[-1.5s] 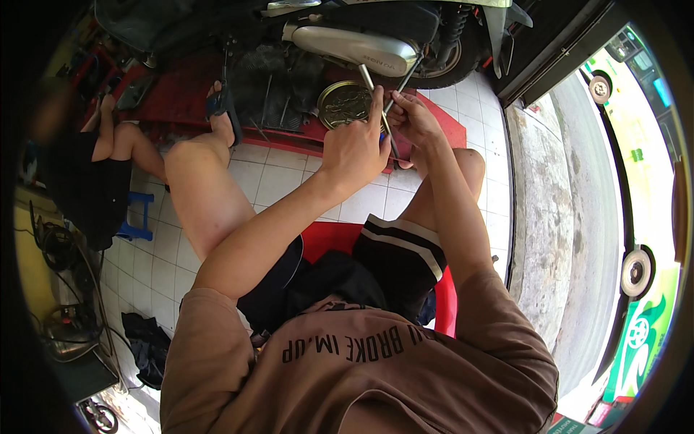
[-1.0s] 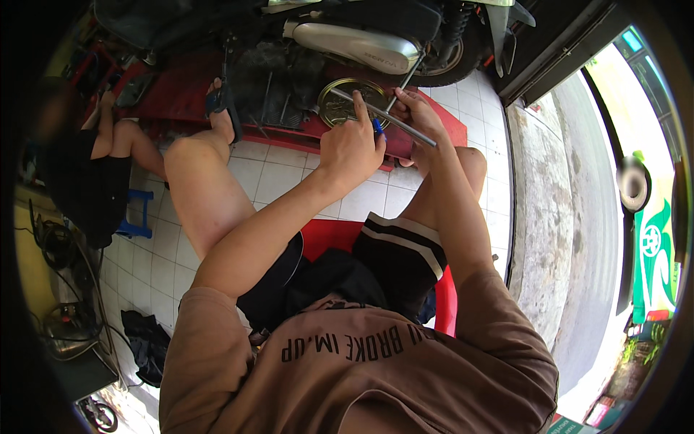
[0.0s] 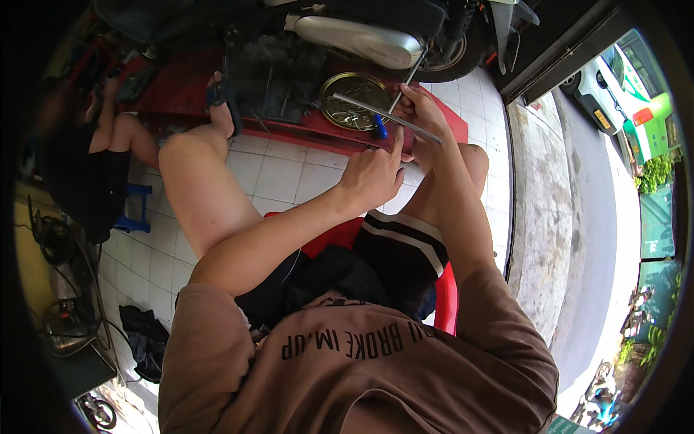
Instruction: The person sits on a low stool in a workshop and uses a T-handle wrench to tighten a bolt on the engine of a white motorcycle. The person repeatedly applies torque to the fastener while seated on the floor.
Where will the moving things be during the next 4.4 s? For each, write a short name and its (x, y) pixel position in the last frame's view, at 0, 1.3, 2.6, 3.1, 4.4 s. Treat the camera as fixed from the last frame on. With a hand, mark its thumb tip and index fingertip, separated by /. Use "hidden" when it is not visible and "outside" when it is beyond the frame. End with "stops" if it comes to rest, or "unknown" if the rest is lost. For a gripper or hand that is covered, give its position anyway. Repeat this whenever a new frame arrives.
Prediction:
left hand: (401, 172)/(395, 128) (394, 149)/(389, 102) (388, 146)/(376, 110) (385, 146)/(372, 116) (388, 124)/(374, 121)

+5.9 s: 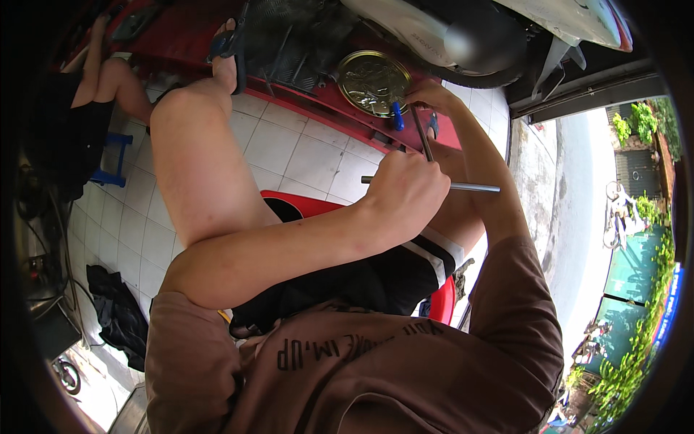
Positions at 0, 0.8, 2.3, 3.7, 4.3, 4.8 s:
metal T-handle wrench: (426, 148) (435, 125) (407, 76) (408, 62) stops
left hand: (416, 194)/(415, 195) (411, 180)/(412, 182) (400, 107)/(383, 101) (405, 68)/(408, 106) (392, 131)/(400, 111) (422, 134)/(419, 97)
right hand: (406, 100)/(403, 96) (438, 54)/(438, 37) (407, 62)/(394, 63) (411, 73)/(394, 61) (412, 64)/(395, 64) (404, 58)/(389, 59)

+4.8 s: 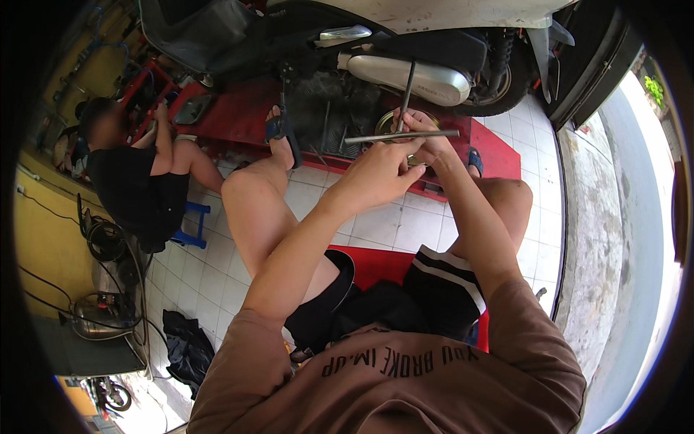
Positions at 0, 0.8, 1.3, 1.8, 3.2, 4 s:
left hand: (423, 172)/(419, 142) (411, 152)/(391, 122) (418, 174)/(391, 141) (411, 185)/(414, 149) (410, 184)/(419, 152) (403, 160)/(381, 110)

